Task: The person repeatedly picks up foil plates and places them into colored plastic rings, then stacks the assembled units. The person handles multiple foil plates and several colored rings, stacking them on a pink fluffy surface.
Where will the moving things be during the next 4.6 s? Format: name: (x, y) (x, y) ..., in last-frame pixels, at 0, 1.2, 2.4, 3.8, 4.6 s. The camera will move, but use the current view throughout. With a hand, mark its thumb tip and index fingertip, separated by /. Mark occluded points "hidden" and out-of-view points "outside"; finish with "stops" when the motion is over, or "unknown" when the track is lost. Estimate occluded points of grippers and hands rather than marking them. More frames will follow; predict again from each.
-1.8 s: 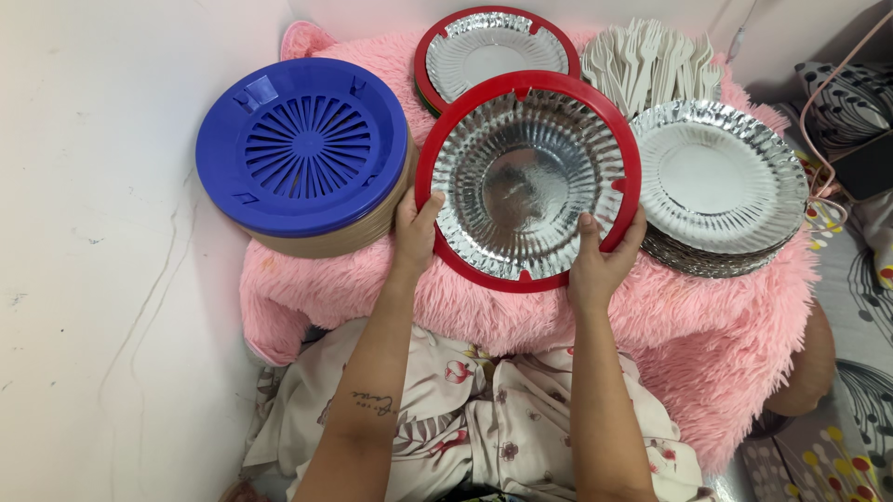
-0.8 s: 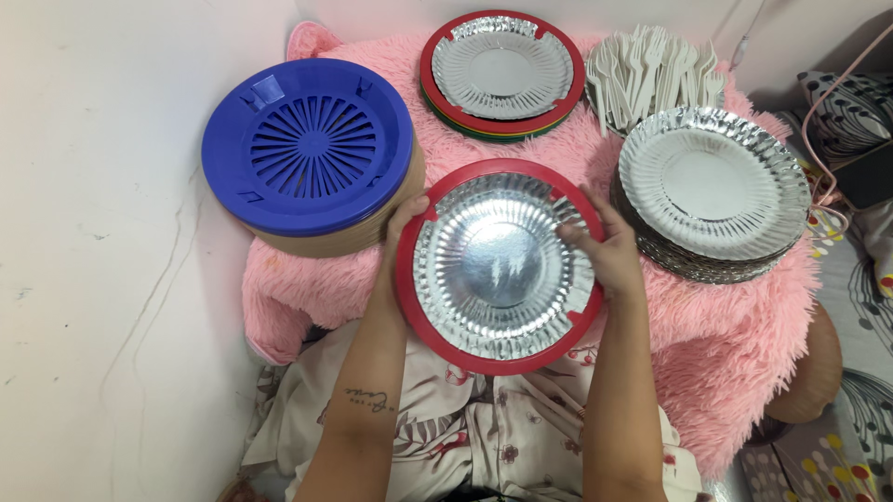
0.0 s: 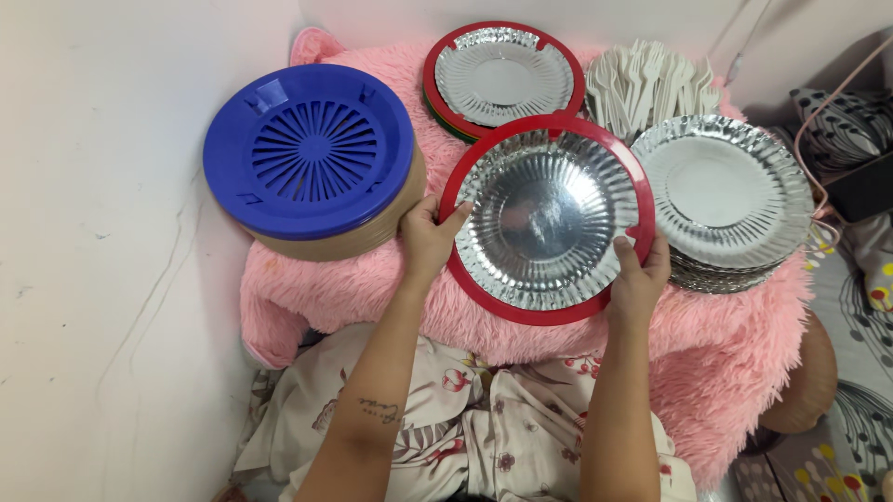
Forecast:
red plastic plate holder with radial slots: (547, 219) (541, 217) (544, 216) (542, 249) (539, 212)
silver foil plate: (544, 219) (540, 219) (540, 219) (542, 249) (539, 214)
left hand: (468, 207)/(461, 214) (453, 203)/(460, 201) (441, 192)/(451, 192) (459, 203)/(466, 205) (449, 207)/(454, 195)
right hand: (618, 239)/(631, 228) (612, 239)/(628, 228) (614, 237)/(630, 223) (619, 236)/(644, 200) (607, 232)/(635, 211)

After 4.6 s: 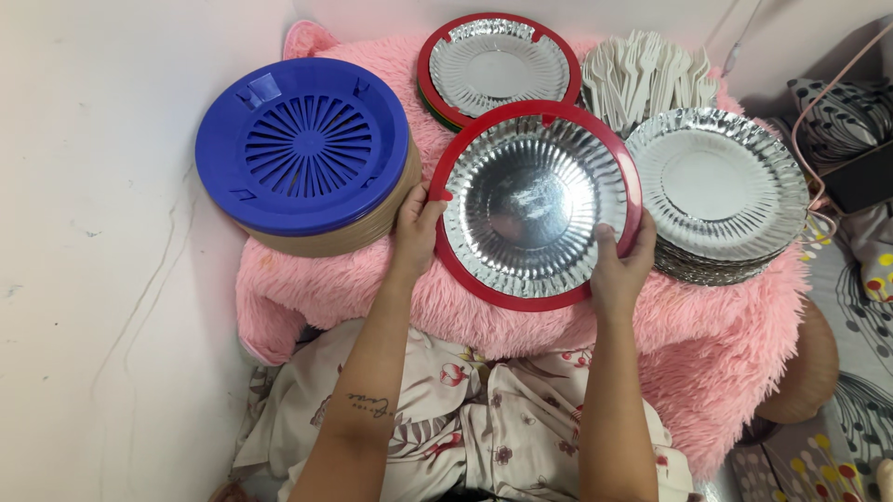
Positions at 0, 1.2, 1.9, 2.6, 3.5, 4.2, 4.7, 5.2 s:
left hand: (444, 201)/(448, 189) (435, 189)/(453, 187) (452, 197)/(451, 196) (444, 195)/(452, 189) (442, 189)/(442, 179) (439, 189)/(446, 184) (456, 199)/(450, 191) (422, 187)/(437, 184)
right hand: (602, 225)/(631, 204) (604, 227)/(634, 205) (600, 226)/(632, 205) (603, 226)/(636, 204) (582, 231)/(627, 203) stops

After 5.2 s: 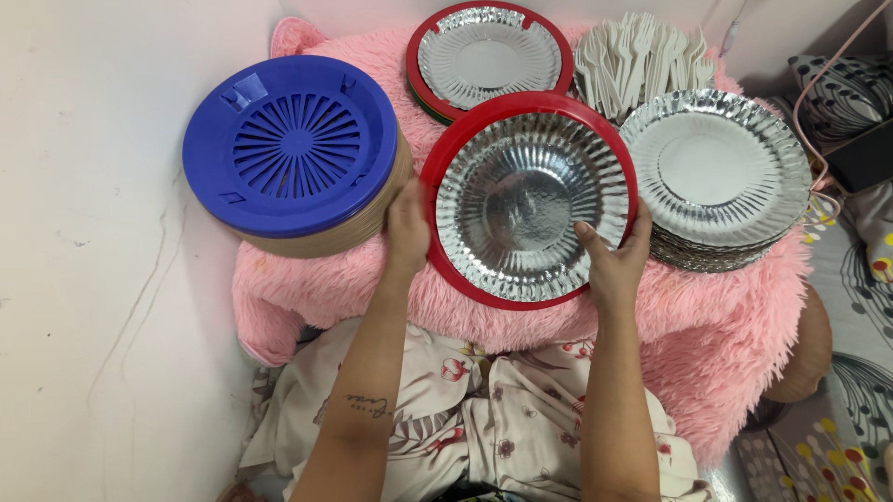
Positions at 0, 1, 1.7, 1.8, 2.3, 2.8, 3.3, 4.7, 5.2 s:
red plastic plate holder with radial slots: (527, 199) (476, 173) (301, 137) stops
silver foil plate: (532, 208) (711, 148) (708, 166) stops
red plastic plate holder with grid slots: (488, 61) (488, 61) (488, 61) (488, 61) (488, 61) (516, 50) (534, 32) (517, 189) (521, 190)
silver foil plate: (490, 60) (490, 60) (490, 60) (490, 60) (490, 60) (540, 30) (560, 17) (510, 191) (521, 195)
left hand: (414, 184)/(430, 180) (361, 177)/(372, 183) (240, 187)/(183, 178) (234, 188)/(170, 183) (499, 147)/(492, 107) (494, 112)/(472, 112) (460, 107)/(458, 92) (414, 183)/(429, 185) (410, 182)/(427, 172)
right hand: (576, 223)/(624, 192) (733, 224)/(793, 202) (734, 237)/(802, 229) (737, 233)/(811, 232) (541, 215)/(554, 194) (547, 213)/(555, 199) (561, 201)/(581, 187) (591, 239)/(611, 208) (591, 241)/(612, 211)

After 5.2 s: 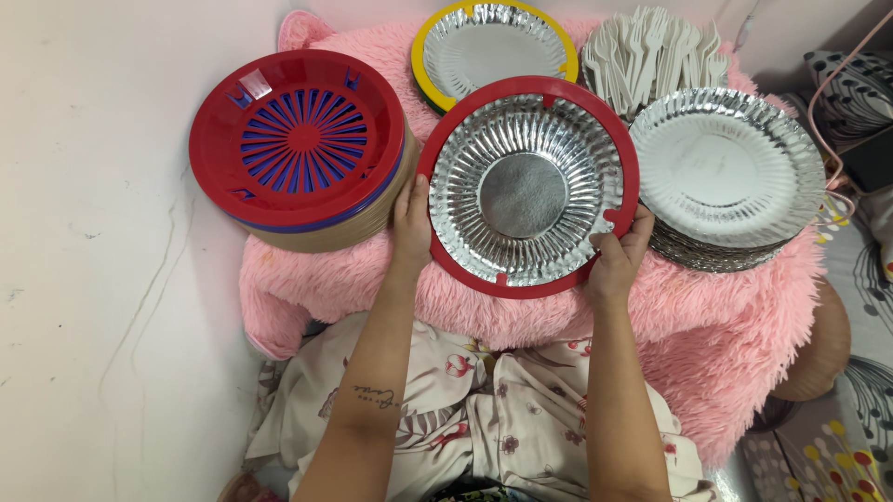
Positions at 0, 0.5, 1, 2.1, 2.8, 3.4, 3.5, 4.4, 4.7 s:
red plastic plate holder with grid slots: (527, 187) (530, 189) (529, 189) (500, 160) (529, 167) (525, 169) stops
silver foil plate: (525, 192) (526, 196) (526, 197) (499, 164) (526, 175) (523, 177) stops
left hand: (416, 178)/(434, 167) (419, 183)/(439, 180) (437, 184)/(442, 191) (424, 225)/(418, 174) (420, 183)/(436, 176) (416, 184)/(424, 162) (420, 187)/(425, 166) (423, 183)/(434, 180) (420, 184)/(435, 174)
right hand: (600, 238)/(622, 208) (601, 240)/(625, 210) (600, 240)/(622, 211) (617, 228)/(606, 188) (581, 228)/(628, 188) stops

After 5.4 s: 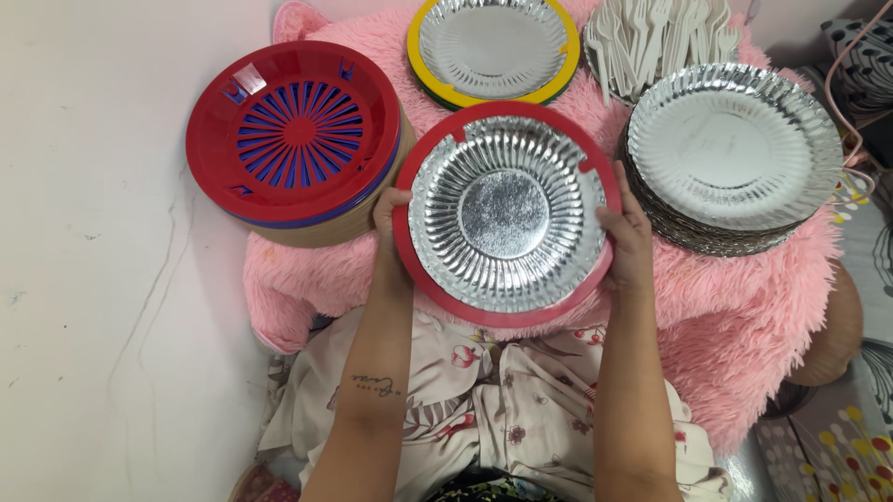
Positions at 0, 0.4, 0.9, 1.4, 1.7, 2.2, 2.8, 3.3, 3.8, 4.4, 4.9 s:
red plastic plate holder with grid slots: (505, 213) (515, 158) (527, 163) (524, 164) (524, 162) (524, 162) (525, 167) (527, 166) (527, 168) (503, 232) (519, 160)
silver foil plate: (504, 213) (516, 160) (530, 170) (529, 174) (528, 173) (529, 173) (528, 176) (529, 175) (529, 177) (506, 236) (521, 175)
left hand: (402, 190)/(429, 176) (435, 200)/(419, 150) (421, 169)/(437, 162) (412, 167)/(423, 160) (415, 169)/(430, 157) (434, 178)/(427, 151) (430, 165)/(436, 158) (415, 170)/(429, 158) (439, 172)/(439, 169) (405, 190)/(425, 162) (427, 177)/(426, 157)
right hand: (600, 213)/(615, 163) (578, 215)/(626, 167) (591, 214)/(638, 166) (590, 212)/(636, 164) (589, 211)/(638, 165) (591, 213)/(642, 167) (592, 215)/(643, 168) (594, 215)/(644, 167) (594, 214)/(643, 166) (580, 218)/(601, 160) (571, 215)/(624, 179)

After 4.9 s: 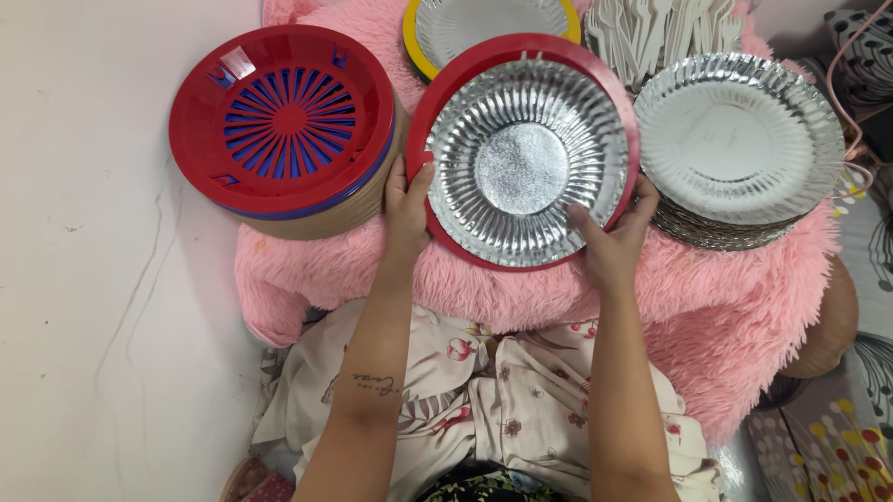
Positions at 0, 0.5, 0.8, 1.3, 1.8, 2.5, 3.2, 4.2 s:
red plastic plate holder with grid slots: (522, 151) (529, 147) (531, 147) (527, 150) (527, 153) (535, 154) (534, 156) (286, 122)
silver foil plate: (523, 166) (536, 163) (540, 163) (535, 166) (536, 168) (535, 169) (533, 170) (775, 162)
left hand: (427, 167)/(426, 147) (426, 162)/(438, 156) (427, 167)/(441, 159) (413, 166)/(431, 157) (432, 178)/(422, 145) (440, 166)/(440, 163) (443, 169)/(442, 162) (197, 162)/(188, 146)
right hand: (574, 208)/(629, 171) (583, 204)/(634, 173) (584, 205)/(637, 172) (583, 204)/(637, 172) (583, 206)/(641, 174) (585, 210)/(648, 176) (583, 210)/(645, 176) (793, 228)/outside

